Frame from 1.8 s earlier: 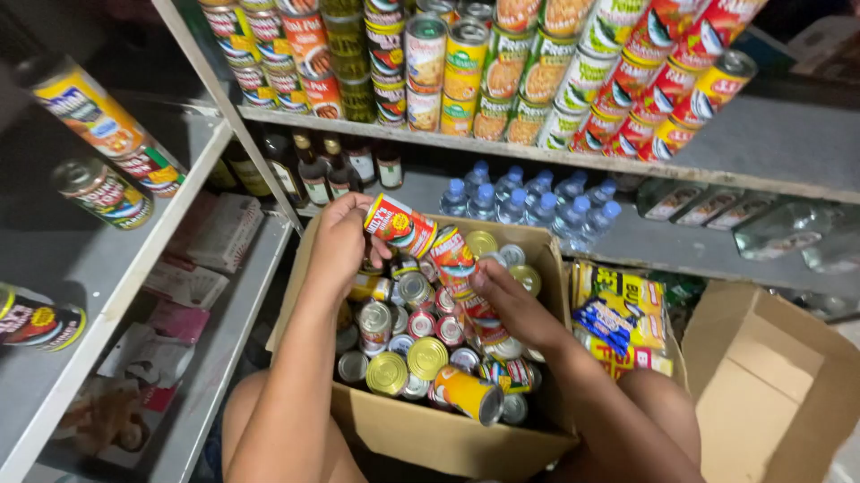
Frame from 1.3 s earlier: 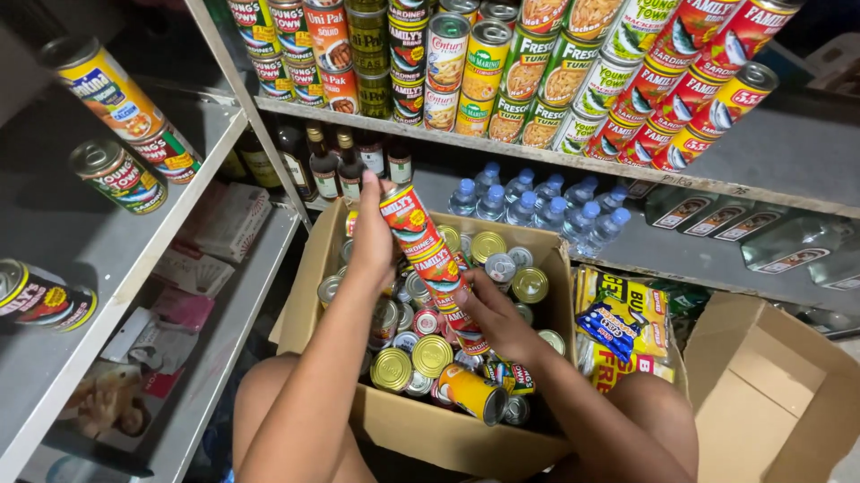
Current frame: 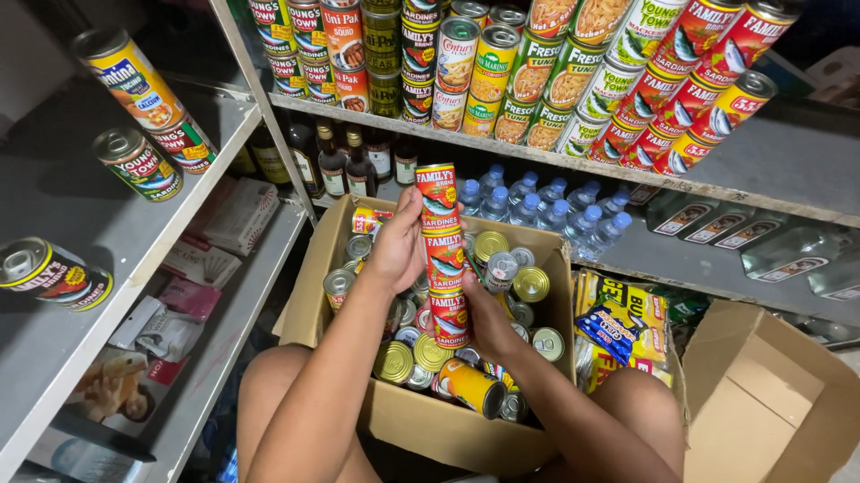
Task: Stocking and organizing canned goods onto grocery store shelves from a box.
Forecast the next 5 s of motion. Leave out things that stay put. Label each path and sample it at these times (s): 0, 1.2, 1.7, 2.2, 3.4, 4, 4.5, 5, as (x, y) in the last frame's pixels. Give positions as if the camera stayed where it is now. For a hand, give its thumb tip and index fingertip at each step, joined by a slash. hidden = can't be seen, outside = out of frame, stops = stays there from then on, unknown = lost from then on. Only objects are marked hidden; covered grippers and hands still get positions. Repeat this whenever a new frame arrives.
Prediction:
orange-red Family's sardine can: (437, 196) (421, 188) (399, 182) (400, 187) (421, 190) (347, 182) (313, 201) (398, 207)
orange-red Family's sardine can: (443, 258) (436, 250) (425, 242) (424, 246) (431, 252) (380, 244) (345, 263) (416, 265)
red Family's sardine can: (449, 318) (447, 310) (448, 304) (446, 302) (439, 311) (429, 297) (427, 306) (432, 310)
left hand: (416, 194)/(438, 188) (412, 185)/(423, 191) (391, 183)/(405, 183) (384, 184)/(409, 185) (399, 197)/(426, 196) (338, 183)/(358, 188) (305, 200)/(325, 197) (393, 231)/(401, 210)
right hand: (471, 273)/(433, 292) (425, 319)/(445, 272) (463, 282)/(435, 269) (431, 318)/(451, 278) (444, 294)/(435, 280) (420, 312)/(429, 278) (426, 321)/(432, 285) (411, 294)/(427, 250)

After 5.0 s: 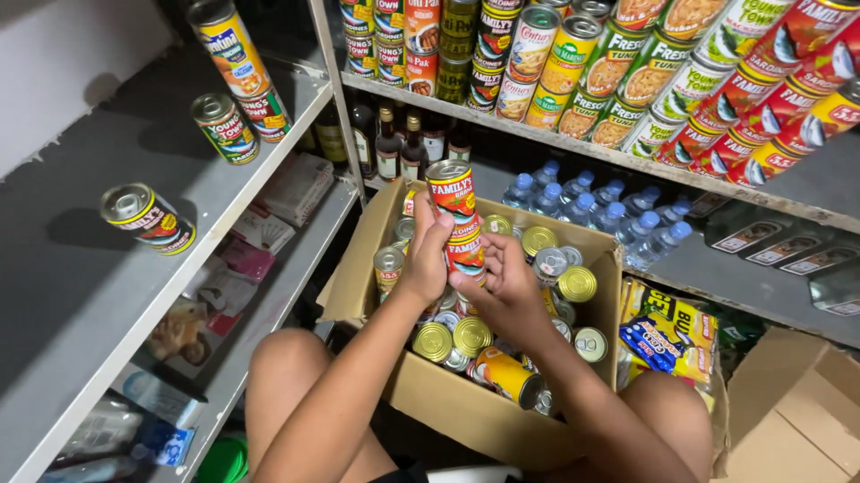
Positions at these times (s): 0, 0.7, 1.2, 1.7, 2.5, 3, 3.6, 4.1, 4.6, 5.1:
orange-red Family's sardine can: (451, 192) (543, 185) outside outside (859, 131) (851, 134) (844, 145) stops
orange-red Family's sardine can: (464, 251) (540, 242) (808, 225) (844, 191) (814, 182) (807, 183) (797, 183) stops
left hand: (445, 214)/(453, 195) (532, 218)/(528, 190) (855, 215)/(852, 164) outside (833, 226)/(811, 183) (821, 228)/(803, 185) (760, 254)/(774, 207) (465, 240)/(465, 222) (450, 281)/(466, 270) (468, 292)/(464, 271)
right hand: (456, 278)/(475, 237) (532, 264)/(555, 223) (786, 246)/(838, 215) (842, 201)/outside (811, 192)/(854, 166) (802, 192)/(852, 171) (828, 190)/outside (629, 234)/(639, 209) (502, 289)/(506, 281) (475, 303)/(472, 269)

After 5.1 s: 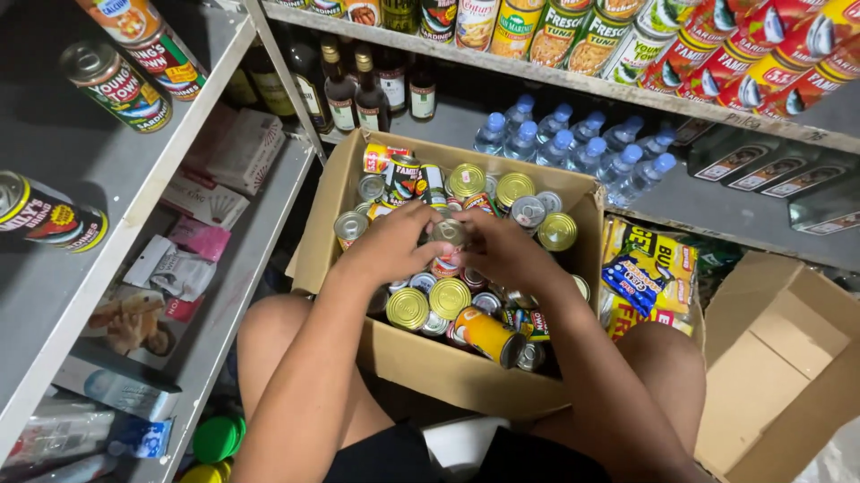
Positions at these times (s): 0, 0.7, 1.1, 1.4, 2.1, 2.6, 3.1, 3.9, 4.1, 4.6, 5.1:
red Family's sardine can: (449, 239) (447, 233) (432, 257) (434, 260) hidden hidden hidden hidden hidden hidden hidden
large yellow-orange can: (490, 337) (490, 337) (490, 337) (485, 335) (497, 270) (492, 258) (482, 266) hidden hidden hidden hidden
silver-topped can: hidden hidden hidden hidden hidden (575, 297) (574, 279) hidden hidden hidden hidden
left hand: (446, 249)/(440, 227) (450, 251)/(445, 214) (424, 278)/(436, 236) (430, 275)/(441, 237) (498, 296)/(498, 251) (500, 285)/(500, 235) (473, 274)/(502, 234) (475, 281)/(488, 250) (467, 264)/(464, 265) (483, 272)/(476, 274) (486, 278)/(483, 278)
right hand: (454, 260)/(449, 223) (453, 252)/(451, 214) (448, 276)/(448, 243) (487, 336)/(484, 275) (521, 292)/(534, 260) (581, 326)/(564, 278) (570, 308)/(569, 263) (521, 306)/(528, 271) (528, 308)/(531, 284) (525, 309)/(532, 281) (529, 301)/(538, 278)

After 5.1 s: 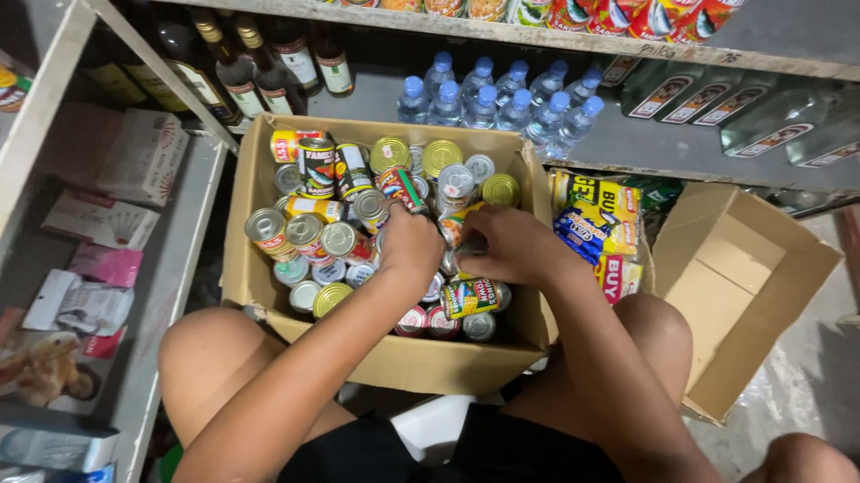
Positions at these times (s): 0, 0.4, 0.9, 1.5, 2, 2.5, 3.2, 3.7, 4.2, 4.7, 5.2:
large yellow-orange can: hidden hidden hidden (343, 266) (274, 281) stops
red Family's sardine can: hidden hidden (426, 232) (419, 202) (420, 180) (396, 206) (390, 227) (380, 231) (383, 226) (390, 224) (422, 193)
red Family's sardine can: hidden hidden hidden hidden hidden hidden (322, 182) (336, 173) (345, 180) (362, 165) (434, 117)
left hand: (421, 248)/(420, 248) (412, 242)/(410, 244) (391, 258)/(391, 219) (337, 235)/(354, 184) (307, 239)/(326, 207) (334, 258)/(332, 214) (315, 160)/(309, 138) (332, 163)/(329, 132) (348, 185)/(341, 134) (367, 189)/(355, 134) (328, 138)/(311, 105)
right hand: (462, 265)/(470, 239) (463, 262)/(477, 235) (446, 250)/(461, 202) (428, 217)/(430, 170) (430, 168)/(428, 135) (408, 169)/(373, 169) (383, 217)/(368, 194) (368, 228)/(360, 199) (374, 220)/(370, 200) (392, 203)/(384, 187) (445, 152)/(417, 139)

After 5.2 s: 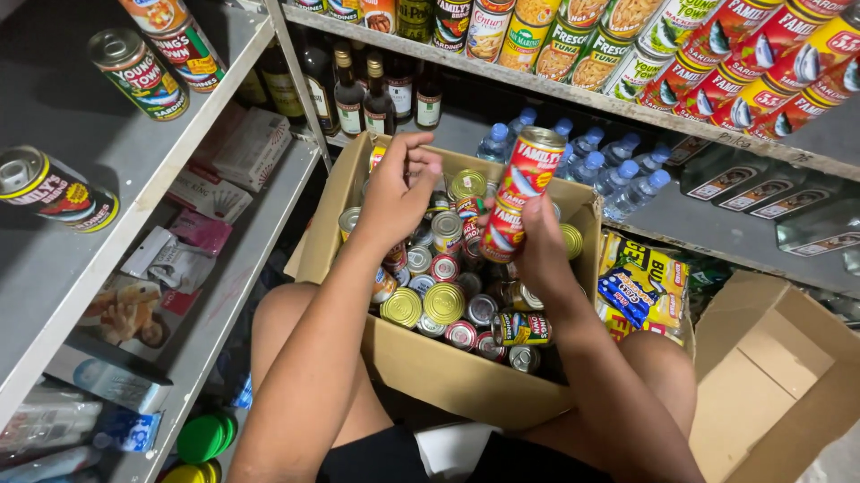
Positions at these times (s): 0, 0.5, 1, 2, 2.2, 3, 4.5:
red Family's sardine can: (505, 228) (535, 218) (567, 222) (579, 243) (555, 249) (516, 259) (497, 267)
red Family's sardine can: (532, 166) (575, 154) (607, 161) (616, 183) (593, 189) (539, 199) (511, 207)
left hand: (436, 167)/(429, 138) (458, 206)/(461, 174) (480, 249)/(481, 201) (479, 322)/(489, 293) (452, 330)/(469, 292) (416, 266)/(447, 247) (436, 222)/(429, 153)
right hand: (537, 197)/(510, 182) (576, 187)/(548, 175) (610, 192)/(582, 173) (617, 214)/(590, 196) (585, 225)/(568, 202) (534, 232)/(525, 201) (512, 223)/(494, 213)

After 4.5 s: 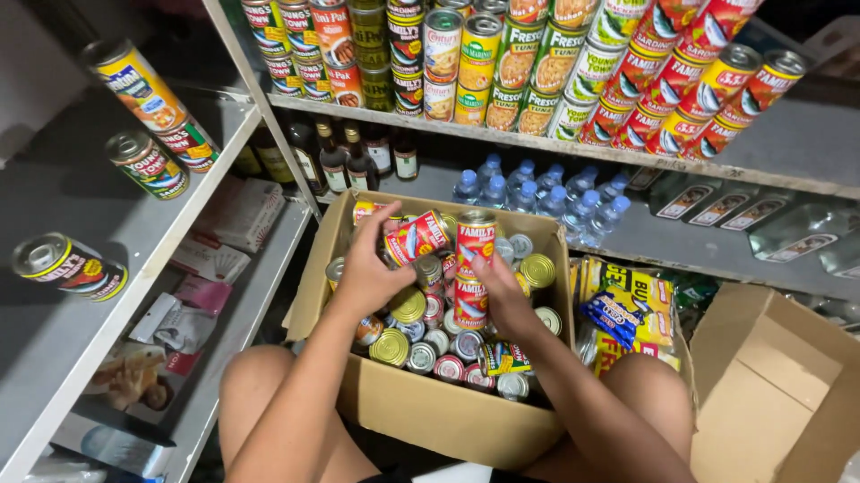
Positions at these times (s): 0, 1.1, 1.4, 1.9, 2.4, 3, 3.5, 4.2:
red Family's sardine can: (470, 302) (449, 318) (448, 324) (443, 331) (443, 330) (441, 327) (444, 326) (459, 325)
red Family's sardine can: (476, 246) (437, 257) (435, 268) (431, 277) (431, 275) (433, 277) (442, 274) (459, 276)
red Family's sardine can: (415, 239) (393, 209) (412, 211) (413, 217) (420, 219) (416, 223) (432, 216) (452, 220)
left hand: (409, 266)/(396, 207) (405, 222)/(387, 200) (429, 234)/(402, 204) (428, 239)/(408, 207) (411, 227)/(405, 211) (414, 241)/(419, 209) (437, 266)/(442, 231) (460, 273)/(450, 243)
right hand: (477, 260)/(462, 253) (440, 275)/(430, 262) (438, 280)/(428, 269) (432, 292)/(427, 275) (432, 291)/(426, 272) (427, 295)/(437, 273) (436, 292)/(439, 271) (447, 295)/(450, 262)

